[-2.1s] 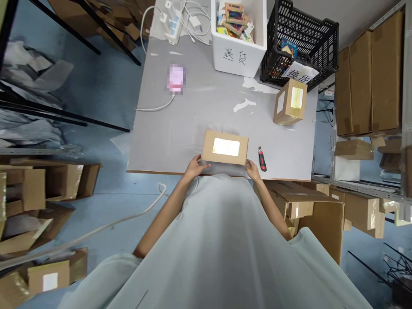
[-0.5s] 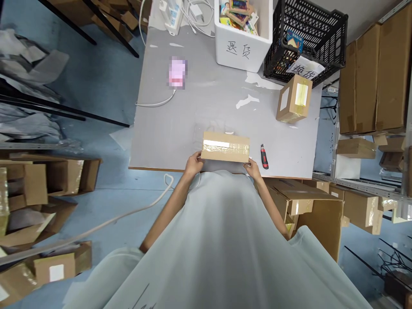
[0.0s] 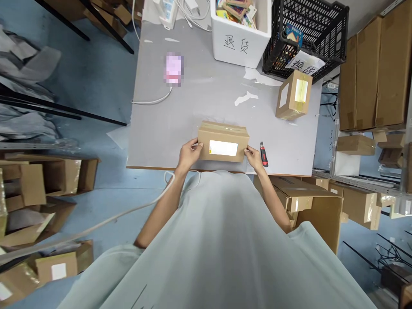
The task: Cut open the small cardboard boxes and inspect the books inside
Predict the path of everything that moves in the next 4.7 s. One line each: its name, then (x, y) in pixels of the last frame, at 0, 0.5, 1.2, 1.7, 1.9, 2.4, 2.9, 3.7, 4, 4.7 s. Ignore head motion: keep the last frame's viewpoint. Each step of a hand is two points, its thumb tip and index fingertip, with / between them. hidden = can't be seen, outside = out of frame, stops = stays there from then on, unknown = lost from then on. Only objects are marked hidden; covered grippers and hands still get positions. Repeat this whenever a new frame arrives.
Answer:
long taped cardboard box: (223, 142) (223, 132) (221, 138) (216, 147) (217, 147) (235, 150) (244, 153) (219, 145) (206, 143) (219, 146)
left hand: (203, 144)/(202, 138) (205, 148)/(204, 140) (196, 139)/(196, 134) (194, 146)/(191, 140) (194, 146)/(193, 142) (237, 152)/(230, 151) (260, 159)/(258, 156) (194, 137)/(194, 141) unknown

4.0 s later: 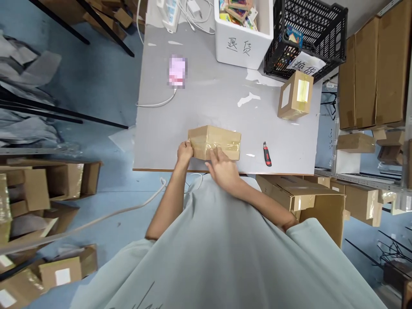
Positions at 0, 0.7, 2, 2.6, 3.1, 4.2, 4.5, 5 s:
long taped cardboard box: (215, 143) (225, 146) (239, 136) (237, 142) (237, 142) (231, 142) (228, 142) (228, 141)
cardboard box with yellow tape and white labels: (295, 95) (295, 95) (295, 95) (297, 95) (309, 104) (311, 99) stops
red and black utility knife: (267, 154) (267, 154) (267, 154) (267, 154) (267, 154) (256, 137) (227, 140) (225, 142)
right hand: (206, 163)/(209, 149) (242, 151)/(244, 149) (247, 148)/(243, 145) (282, 105)/(299, 104) (298, 112)/(313, 109) (253, 139)/(251, 138) (227, 142)/(225, 139) (224, 144)/(224, 141)

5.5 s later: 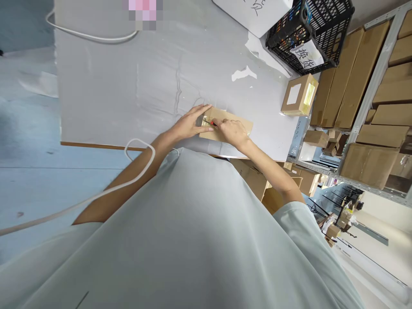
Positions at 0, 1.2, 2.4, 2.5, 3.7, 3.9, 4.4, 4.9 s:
long taped cardboard box: (225, 125) (235, 129) (236, 131) (236, 131) (239, 131) (239, 131) (241, 134) (243, 130)
red and black utility knife: (215, 124) (246, 137) (254, 135) (254, 135) (230, 137) (229, 143) (227, 149) (262, 141)
left hand: (215, 130)/(211, 105) (220, 118)/(207, 105) (217, 123)/(214, 116) (217, 116)/(216, 112) (226, 121)/(227, 117) (225, 121)/(226, 116) (224, 122)/(224, 118) (255, 136)/(257, 133)
right hand: (219, 127)/(215, 124) (244, 138)/(240, 137) (253, 135)/(254, 130) (252, 136)/(254, 130) (229, 141)/(228, 132) (229, 146)/(226, 140) (228, 156)/(226, 146) (262, 143)/(261, 135)

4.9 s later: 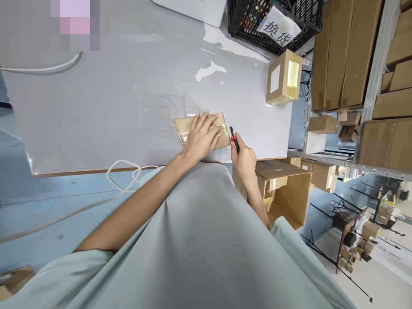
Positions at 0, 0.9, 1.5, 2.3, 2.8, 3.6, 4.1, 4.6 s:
long taped cardboard box: (202, 131) (200, 132) (203, 134) (176, 139) (196, 136) (194, 134) (195, 131) (198, 133)
red and black utility knife: (234, 140) (228, 136) (232, 146) (217, 137) (229, 136) (182, 138) (178, 134) (223, 136)
left hand: (223, 135)/(226, 132) (221, 134)/(224, 129) (222, 135)/(227, 129) (150, 145)/(149, 127) (162, 137)/(165, 126) (173, 141)/(175, 127) (174, 139)/(173, 125) (174, 137)/(172, 125)
right hand: (232, 143)/(234, 133) (228, 138)/(229, 131) (232, 147)/(234, 141) (213, 132)/(211, 135) (226, 136)/(224, 138) (178, 141)/(185, 139) (181, 137)/(184, 135) (225, 136)/(222, 137)

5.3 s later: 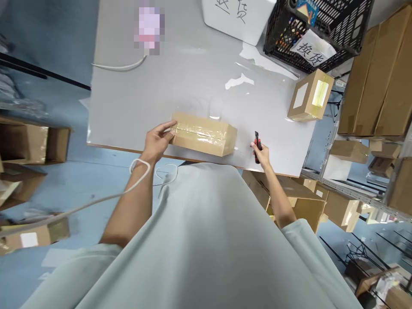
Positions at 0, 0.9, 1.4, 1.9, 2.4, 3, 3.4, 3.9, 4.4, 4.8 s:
long taped cardboard box: (203, 135) (217, 134) (215, 132) (214, 132) (216, 132) (214, 130) (214, 129) (213, 128) (214, 133) (215, 132)
red and black utility knife: (257, 146) (241, 134) (198, 142) (188, 136) (189, 140) (233, 152) (241, 140) (239, 132) (239, 141) (240, 144)
left hand: (179, 130)/(176, 123) (193, 126)/(194, 118) (201, 119)/(202, 116) (199, 118)/(202, 116) (199, 119)/(202, 117) (222, 130)/(229, 124) (230, 136)/(236, 130) (230, 136)/(236, 130) (231, 137)/(234, 134) (230, 137)/(233, 133)
right hand: (250, 140)/(251, 146) (238, 135)/(239, 142) (202, 145)/(208, 137) (194, 139)/(202, 134) (196, 150)/(201, 147) (233, 156)/(236, 148) (240, 144)/(242, 137) (237, 137)/(239, 135) (241, 146)/(238, 144) (241, 152)/(238, 147)

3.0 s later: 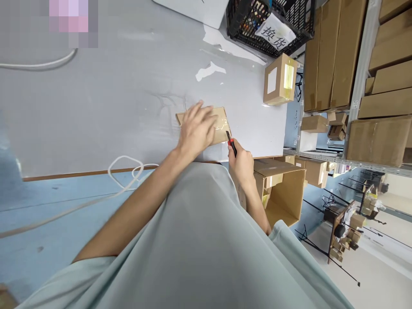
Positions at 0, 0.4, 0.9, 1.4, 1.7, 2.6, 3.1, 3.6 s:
long taped cardboard box: (204, 126) (203, 126) (202, 125) (204, 129) (205, 128) (202, 130) (180, 133) (216, 135)
red and black utility knife: (232, 143) (235, 131) (230, 123) (232, 133) (234, 135) (253, 133) (251, 137) (251, 137)
left hand: (213, 125)/(217, 118) (221, 130)/(225, 123) (220, 129)/(223, 122) (222, 130)/(223, 127) (220, 131)/(221, 127) (193, 130)/(169, 115) (141, 135)/(124, 125) (193, 126)/(193, 128)
right hand: (230, 147)/(229, 140) (233, 135)/(231, 128) (228, 129)/(228, 127) (233, 137)/(229, 136) (234, 143)/(229, 139) (250, 138)/(252, 132) (221, 127)/(211, 132) (240, 136)/(236, 132)

